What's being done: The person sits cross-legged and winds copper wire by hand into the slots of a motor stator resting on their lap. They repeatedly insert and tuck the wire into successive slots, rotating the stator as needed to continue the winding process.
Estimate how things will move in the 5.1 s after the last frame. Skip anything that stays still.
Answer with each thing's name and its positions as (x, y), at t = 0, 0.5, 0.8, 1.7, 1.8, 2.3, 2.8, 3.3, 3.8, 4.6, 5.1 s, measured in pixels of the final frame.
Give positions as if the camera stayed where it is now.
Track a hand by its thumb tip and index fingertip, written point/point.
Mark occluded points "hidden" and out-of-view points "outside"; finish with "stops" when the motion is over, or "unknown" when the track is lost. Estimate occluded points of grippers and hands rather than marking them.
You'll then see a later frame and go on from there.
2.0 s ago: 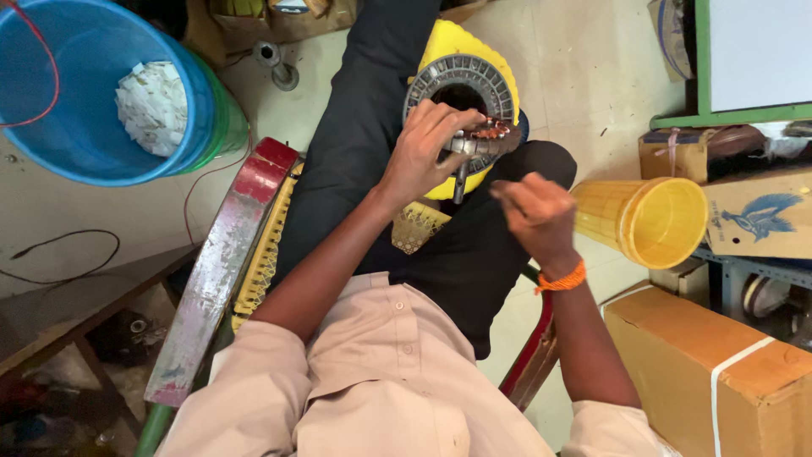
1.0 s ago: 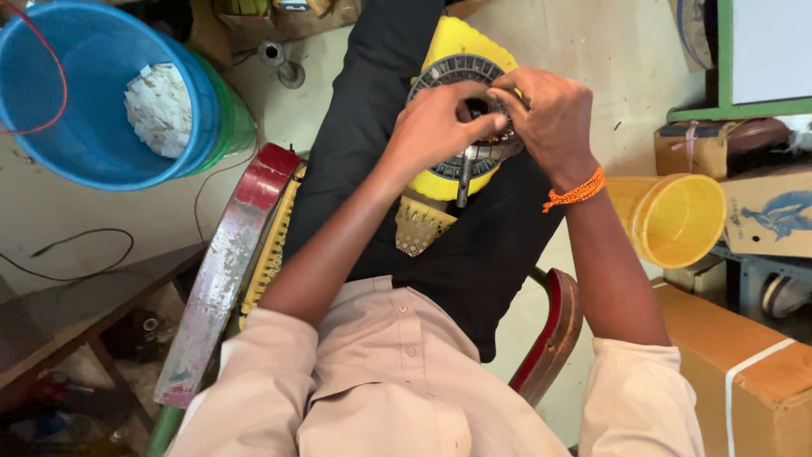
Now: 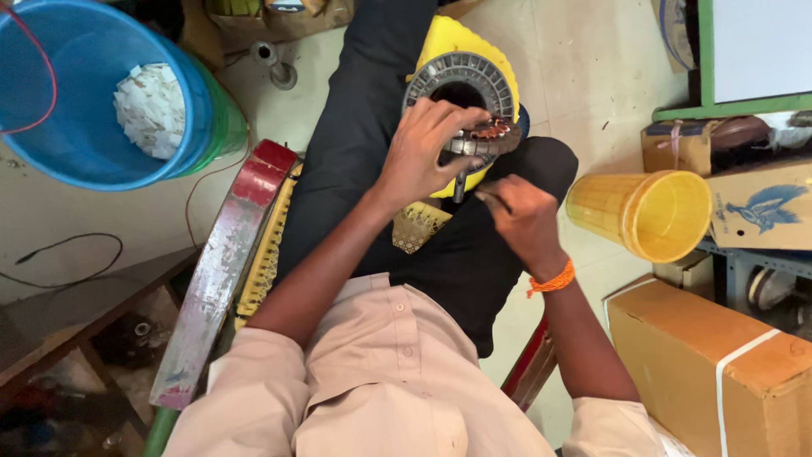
thin copper wire strand: (477, 189) (502, 134) (503, 149) (485, 114) (478, 140) (464, 194) (506, 143) (503, 143) (501, 84) (487, 145) (493, 135)
left hand: (475, 165)/(481, 116) (462, 155)/(464, 124) (462, 157)/(464, 127) (480, 117)/(487, 109) (475, 122)/(483, 112) (475, 156)/(475, 110) (459, 152)/(463, 124) (461, 153)/(466, 127) (472, 158)/(466, 126) (469, 127)/(482, 118) (477, 124)/(489, 95)
right hand: (482, 195)/(486, 191) (507, 133)/(514, 132) (508, 149)/(517, 146) (493, 111)/(500, 105) (485, 142)/(492, 134) (467, 199)/(474, 197) (511, 144)/(518, 143) (507, 141)/(515, 139) (502, 79)/(514, 79) (493, 146)/(500, 136) (498, 134)/(501, 132)

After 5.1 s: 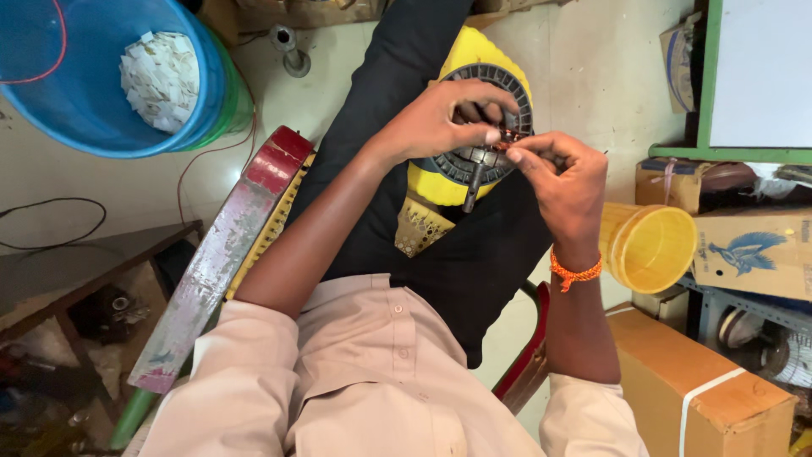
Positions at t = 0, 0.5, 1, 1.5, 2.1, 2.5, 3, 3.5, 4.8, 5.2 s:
thin copper wire strand: (507, 151) (492, 171) (477, 189) (525, 190) (506, 121) (499, 109) (509, 99) (493, 162) (545, 188) (544, 136)
left hand: (493, 138)/(508, 111) (491, 148)/(500, 140) (497, 149)/(501, 133) (477, 167)/(487, 137) (476, 170)/(482, 140) (472, 167)/(479, 140) (492, 128)/(498, 116) (486, 132)/(498, 126) (480, 171)/(494, 141) (493, 168)/(495, 138)
right hand: (513, 151)/(516, 148) (496, 172)/(505, 171) (483, 195)/(480, 190) (531, 190)/(538, 190) (509, 120)/(517, 115) (499, 107)/(509, 102) (510, 94)/(522, 92) (497, 163)/(508, 160) (550, 187)/(562, 188) (554, 134)/(560, 136)

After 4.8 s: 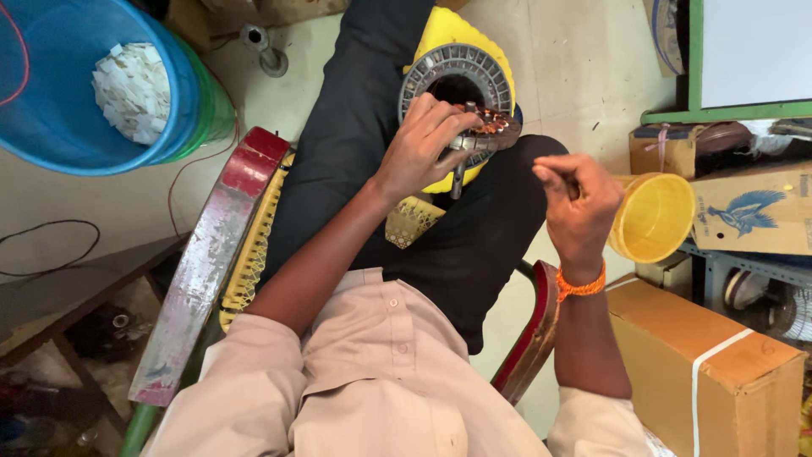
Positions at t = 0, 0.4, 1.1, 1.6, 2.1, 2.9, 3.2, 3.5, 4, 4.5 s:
thin copper wire strand: (532, 165) (526, 112) (480, 115) (470, 159) (504, 140) (465, 180) (509, 178) (505, 136) (487, 91) (484, 123)
left hand: (466, 154)/(476, 122) (477, 151)/(476, 119) (474, 119)/(484, 105) (468, 122)/(482, 116) (468, 114)/(480, 109) (476, 143)/(480, 105) (468, 154)/(478, 116) (456, 152)/(469, 119) (467, 157)/(467, 113) (477, 122)/(489, 111)
right hand: (537, 164)/(548, 164) (535, 110)/(542, 110) (485, 115)/(495, 110) (474, 160)/(481, 156) (512, 142)/(515, 139) (474, 187)/(472, 185) (515, 181)/(518, 178) (509, 139)/(516, 138) (494, 89)/(497, 84) (492, 125)/(497, 121)

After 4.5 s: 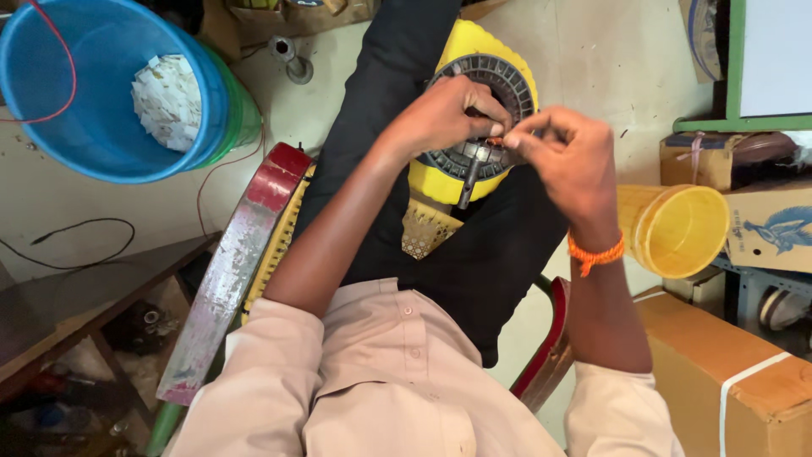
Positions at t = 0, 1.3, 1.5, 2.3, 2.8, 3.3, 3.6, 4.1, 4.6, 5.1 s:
motor stator with copper coils and shaft: (486, 147) (492, 143) (490, 141) (487, 146) (485, 149) (488, 150) (493, 148) (489, 152) (482, 151) (463, 153)
thin copper wire strand: (505, 138) (528, 141) (525, 153) (506, 106) (509, 155) (508, 157) (489, 178) (471, 207) (503, 205) (458, 229)
left hand: (498, 136)/(511, 125) (483, 157)/(489, 127) (485, 155)/(486, 127) (497, 120)/(503, 106) (485, 134)/(497, 124) (490, 136)/(501, 125) (488, 137)/(501, 127) (488, 187)/(499, 134) (465, 176)/(476, 143) (443, 175)/(460, 144)
right hand: (513, 140)/(519, 136) (533, 140)/(542, 141) (534, 149)/(543, 151) (507, 104)/(526, 102) (514, 156)/(514, 149) (515, 162)/(513, 156) (495, 179)/(499, 175) (475, 214)/(477, 214) (518, 219)/(518, 211) (458, 242)/(459, 218)

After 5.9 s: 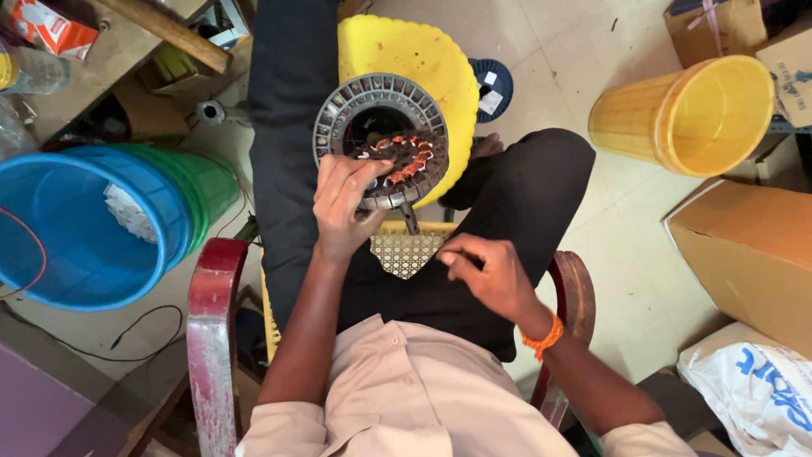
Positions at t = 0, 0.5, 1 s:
motor stator with copper coils and shaft: (400, 170) (398, 170) (414, 152)
thin copper wire strand: (438, 253) (446, 230) hidden
left hand: (383, 192)/(383, 162) (385, 190)/(377, 169) (402, 174)/(399, 147)
right hand: (447, 255)/(444, 257) (458, 236)/(453, 229) (484, 197)/(471, 187)

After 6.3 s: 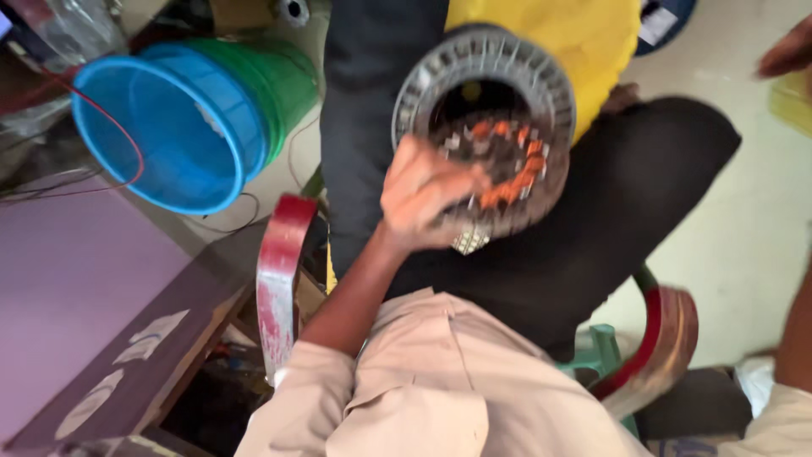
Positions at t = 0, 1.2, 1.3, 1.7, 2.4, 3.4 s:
motor stator with copper coils and shaft: (495, 171) (519, 107) (522, 101) (519, 97) (521, 89) (527, 99)
thin copper wire strand: hidden (557, 174) (560, 146) (570, 97) (535, 9) (509, 154)
left hand: (480, 212)/(470, 177) (512, 124)/(513, 94) (512, 118)/(517, 88) (519, 110)/(503, 83) (535, 70)/(538, 32) (514, 84)/(522, 53)
right hand: (729, 53)/(739, 29) (566, 181)/(571, 180) (568, 153)/(575, 149) (578, 98)/(585, 93) (546, 5)/outside (514, 162)/(516, 157)

